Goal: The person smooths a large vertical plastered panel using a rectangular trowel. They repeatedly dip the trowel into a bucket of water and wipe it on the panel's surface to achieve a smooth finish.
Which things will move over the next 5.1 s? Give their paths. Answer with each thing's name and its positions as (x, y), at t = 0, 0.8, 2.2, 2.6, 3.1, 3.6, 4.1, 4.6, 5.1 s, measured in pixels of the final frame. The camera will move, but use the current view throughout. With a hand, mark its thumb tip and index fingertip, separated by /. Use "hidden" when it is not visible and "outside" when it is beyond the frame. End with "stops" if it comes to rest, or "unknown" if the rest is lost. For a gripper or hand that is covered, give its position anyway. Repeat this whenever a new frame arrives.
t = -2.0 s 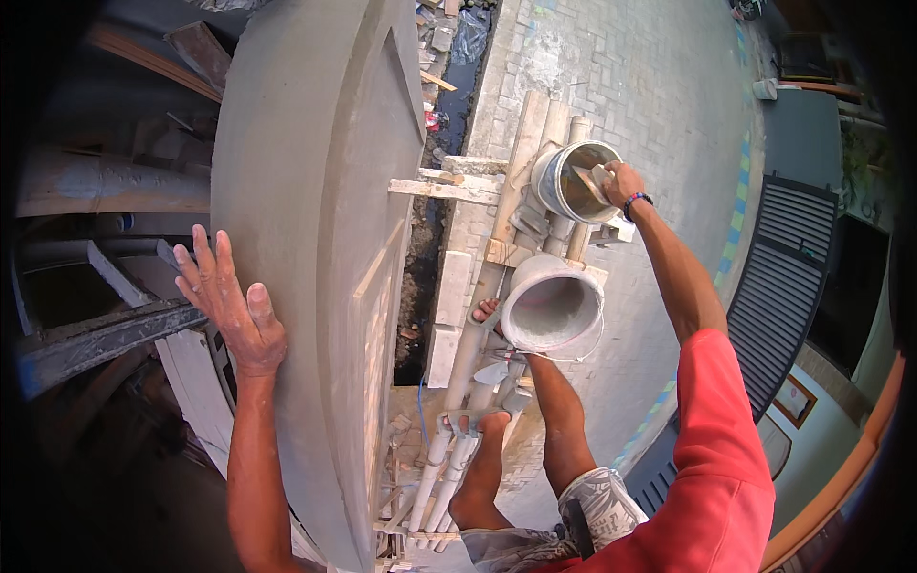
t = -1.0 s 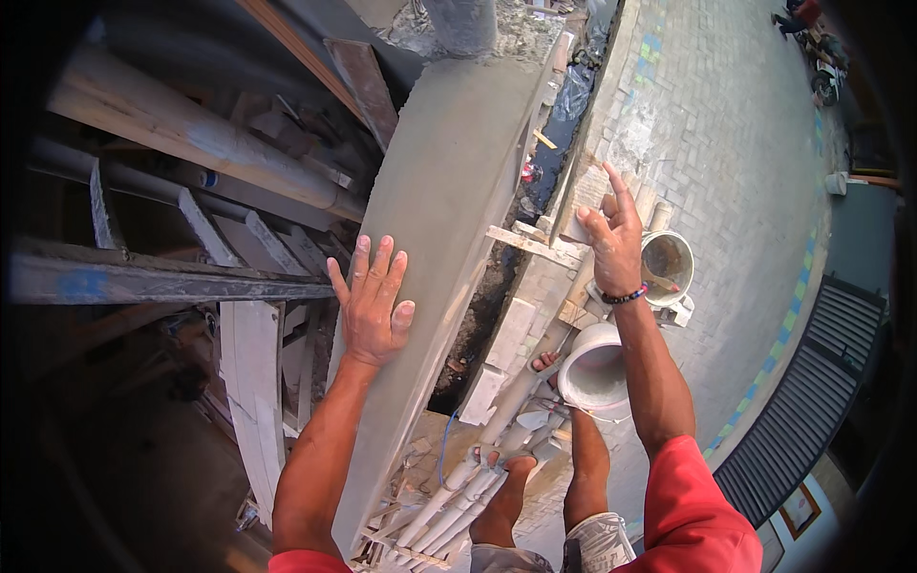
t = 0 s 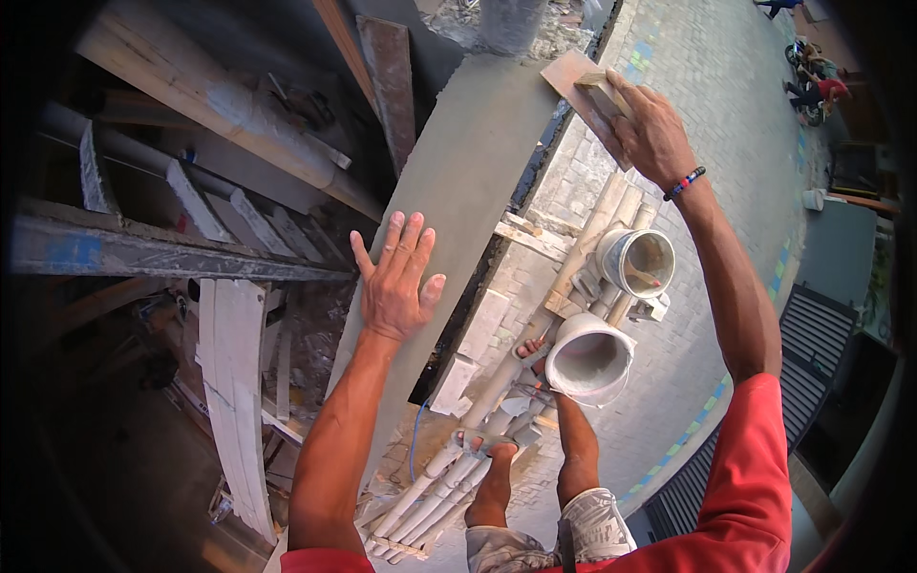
rectangular trowel with wooden handle: (593, 100) (523, 196) (559, 137) (553, 267) (526, 192) (527, 181) (513, 165) (490, 194) (462, 240)
left hand: (439, 273)/(427, 232) (417, 276)/(419, 235) (412, 277)/(412, 232) (417, 278)/(418, 236) (423, 274)/(413, 220) (419, 280)/(382, 218) (412, 281)/(376, 218) stops
right hand: (618, 122)/(608, 75) (561, 217)/(545, 168) (561, 158)/(579, 132) (555, 282)/(574, 247) (540, 229)/(541, 181) (539, 222)/(540, 176) (529, 203)/(526, 168) (515, 219)/(509, 184) (518, 236)/(506, 194)

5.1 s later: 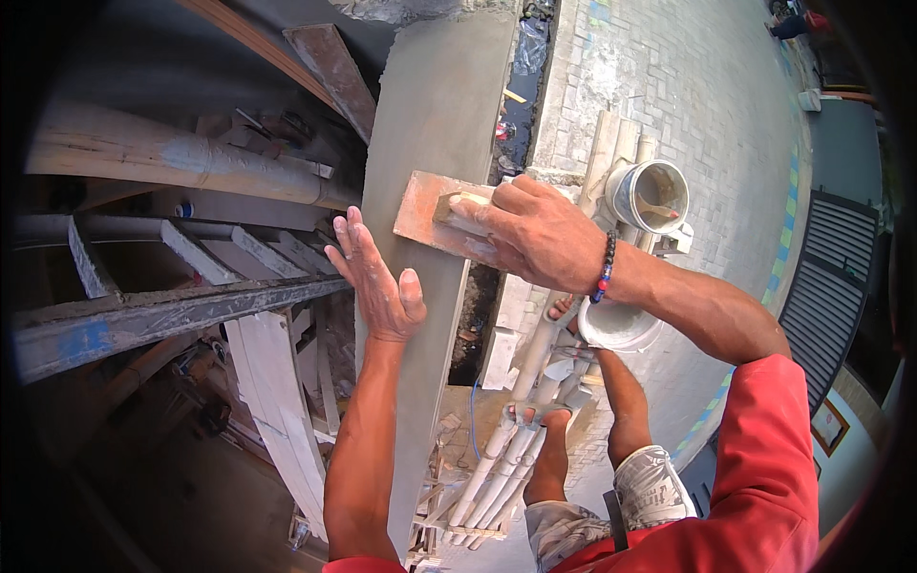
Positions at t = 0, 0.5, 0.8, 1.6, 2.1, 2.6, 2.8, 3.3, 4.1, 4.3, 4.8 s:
rectangular trowel with wooden handle: (453, 215) (529, 84) (552, 117) (487, 154) (465, 207) (544, 74) (510, 169) (487, 200) (535, 236) (567, 120) (486, 325)
right hand: (513, 196)/(488, 154) (532, 96)/(550, 67) (553, 124)/(569, 97) (529, 190)/(508, 141) (511, 229)/(486, 191) (545, 87)/(562, 57) (516, 174)/(525, 146) (503, 203)/(513, 170) (541, 252)/(554, 215) (575, 143)/(587, 117) (525, 339)/(494, 312)

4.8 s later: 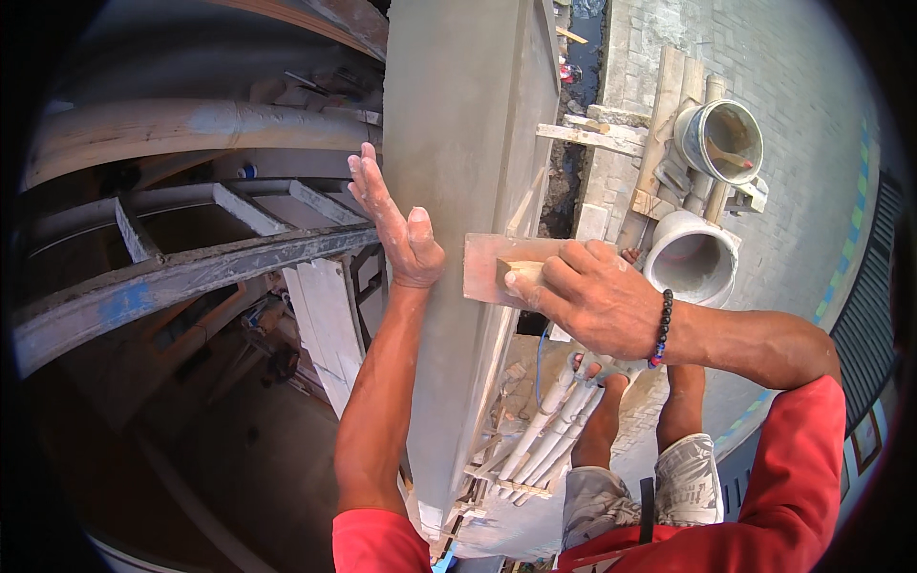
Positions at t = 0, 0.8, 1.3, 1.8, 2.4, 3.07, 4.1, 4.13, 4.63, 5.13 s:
rectangular trowel with wooden handle: (516, 271) (550, 209) (638, 331) (681, 264) (672, 262) (670, 271) (583, 67) (577, 58) (543, 44) (556, 44)
left hand: (425, 210)/(364, 153) (430, 204)/(380, 147) (412, 195)/(371, 142) (380, 181)/(366, 139) (377, 181)/(368, 145) (382, 181)/(362, 140) (429, 207)/(410, 154) (430, 207)/(412, 155) (435, 209)/(415, 162) unknown
right hand: (562, 288)/(524, 255) (553, 222)/(571, 179) (648, 334)/(654, 306) (689, 264)/(697, 254) (675, 267)/(685, 254) (676, 274)/(683, 259) (595, 83)/(598, 54) (590, 71)/(595, 43) (555, 54)/(570, 27) (571, 52)/(578, 28)

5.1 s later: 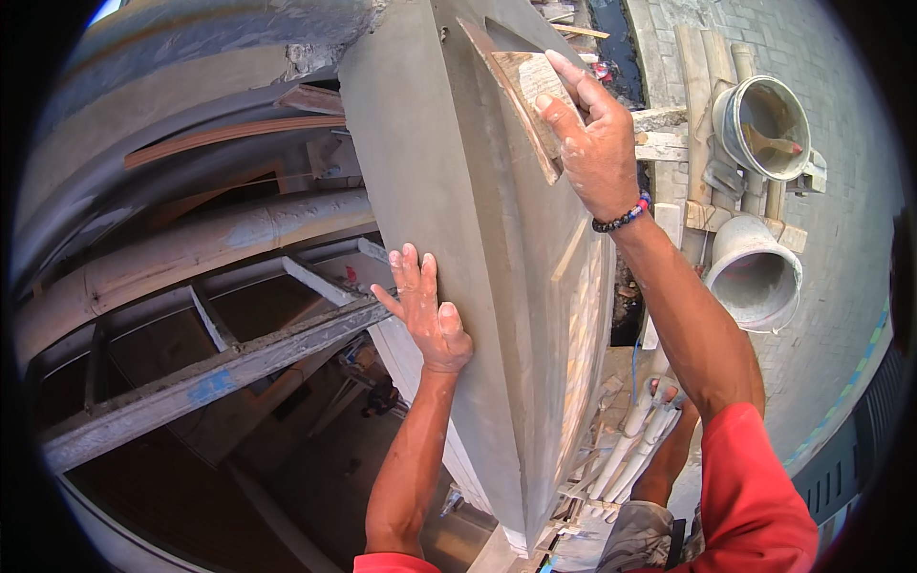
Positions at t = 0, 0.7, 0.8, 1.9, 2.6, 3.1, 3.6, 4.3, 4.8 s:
rectangular trowel with wooden handle: (527, 95) (543, 82) (530, 68) (537, 94) (496, 45) (501, 54) (506, 67) (506, 212) (507, 204)
right hand: (543, 100)/(548, 62) (560, 93)/(561, 58) (547, 75)/(550, 43) (550, 104)/(560, 63) (509, 46)/(521, 12) (511, 54)/(525, 18) (517, 80)/(531, 42) (533, 236)/(537, 190) (535, 231)/(539, 182)

